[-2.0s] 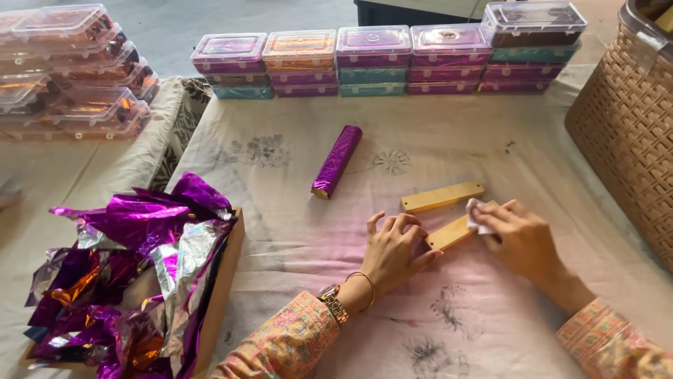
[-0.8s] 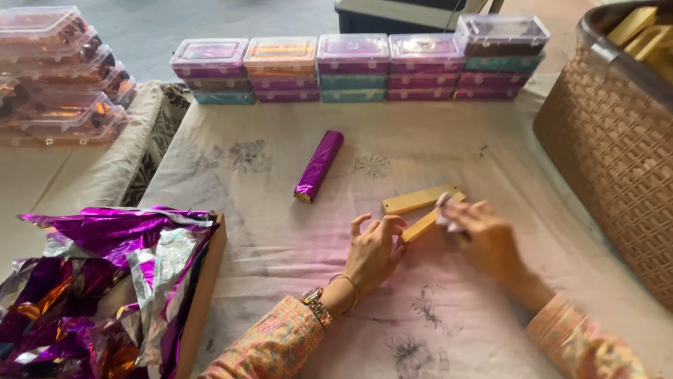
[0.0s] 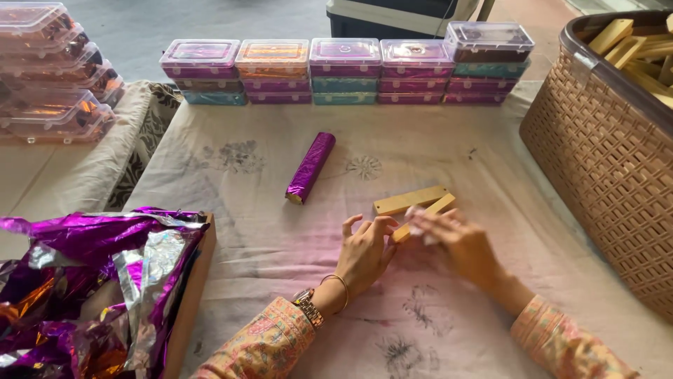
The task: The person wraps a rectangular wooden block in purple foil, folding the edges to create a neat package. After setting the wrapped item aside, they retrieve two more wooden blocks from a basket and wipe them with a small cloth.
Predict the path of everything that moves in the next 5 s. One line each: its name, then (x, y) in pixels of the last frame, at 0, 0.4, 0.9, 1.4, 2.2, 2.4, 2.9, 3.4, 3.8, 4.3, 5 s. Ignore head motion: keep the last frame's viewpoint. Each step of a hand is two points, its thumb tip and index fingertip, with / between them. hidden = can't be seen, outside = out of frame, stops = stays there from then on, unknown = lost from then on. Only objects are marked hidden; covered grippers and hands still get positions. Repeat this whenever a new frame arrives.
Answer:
left hand: (395, 242)/(395, 223) (410, 256)/(402, 217) stops
right hand: (432, 240)/(417, 218) (445, 226)/(436, 206) (443, 222)/(438, 212) (444, 226)/(430, 207) (445, 226)/(430, 205) (437, 234)/(422, 215) (447, 222)/(442, 212) (442, 229)/(429, 212) (422, 252)/(408, 236) (422, 249)/(406, 227) (433, 234)/(427, 226)

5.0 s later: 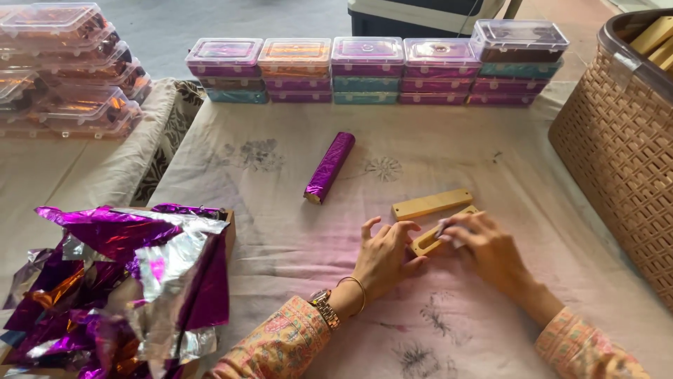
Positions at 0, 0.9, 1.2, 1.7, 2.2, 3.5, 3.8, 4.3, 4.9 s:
left hand: (426, 259)/(415, 225) (425, 261)/(416, 226) (422, 254)/(413, 233) (416, 252)/(411, 225) (418, 251)/(410, 224) (417, 255)/(409, 240) (418, 255)/(410, 239) (418, 245)/(412, 241) (420, 251)/(418, 232)
right hand: (454, 240)/(448, 231) (442, 258)/(435, 244) (465, 233)/(456, 217) (465, 237)/(457, 225) (473, 231)/(460, 217) (435, 264)/(420, 241) (478, 226)/(467, 209) (456, 241)/(444, 219) (444, 258)/(430, 242)

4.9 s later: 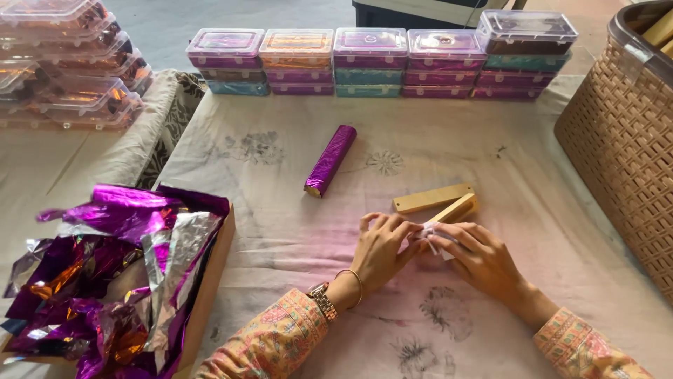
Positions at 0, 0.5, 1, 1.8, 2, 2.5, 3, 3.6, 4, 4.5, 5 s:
slotted wooden block: (446, 217) (451, 214) (447, 217) (406, 185) (396, 188) stops
slotted wooden block: (432, 198) (432, 198) (432, 198) (432, 200) (430, 204) (444, 220) (444, 219) (441, 220) (442, 216) stops
left hand: (421, 245)/(420, 225) (422, 249)/(417, 212) (427, 247)/(422, 218) (403, 224)/(394, 191) (413, 231)/(401, 207) (418, 254)/(410, 219) (417, 254)/(408, 218) (418, 250)/(408, 217) (419, 246)/(408, 215) stops
right hand: (446, 251)/(432, 235) (450, 245)/(437, 227) (483, 217)/(469, 200) (464, 215)/(446, 198) (464, 216)/(446, 195) (435, 249)/(419, 224) (430, 255)/(417, 231) (442, 240)/(429, 220) (435, 250)/(419, 229) stops

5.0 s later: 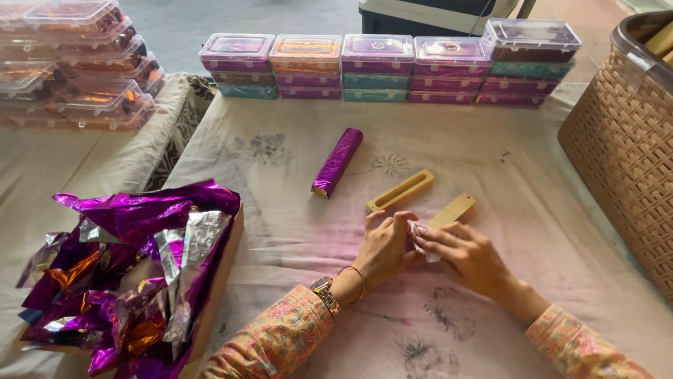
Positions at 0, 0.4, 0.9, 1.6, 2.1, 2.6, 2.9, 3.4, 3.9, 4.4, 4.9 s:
left hand: (426, 251)/(412, 217) (425, 251)/(412, 217) (425, 249)/(412, 215) (423, 248)/(411, 214) (426, 247)/(410, 233) (412, 241)/(409, 215) (412, 242)/(410, 214) (411, 241)/(410, 213) (416, 242)/(414, 210) (423, 249)/(416, 210) (426, 252)/(415, 211)
right hand: (437, 254)/(424, 230) (445, 246)/(431, 220) (450, 237)/(436, 217) (443, 244)/(425, 223) (477, 222)/(461, 199) (462, 229)/(447, 210) (438, 245)/(424, 222) (448, 243)/(429, 218) (480, 221)/(465, 200) (444, 255)/(427, 236) (448, 239)/(441, 223)

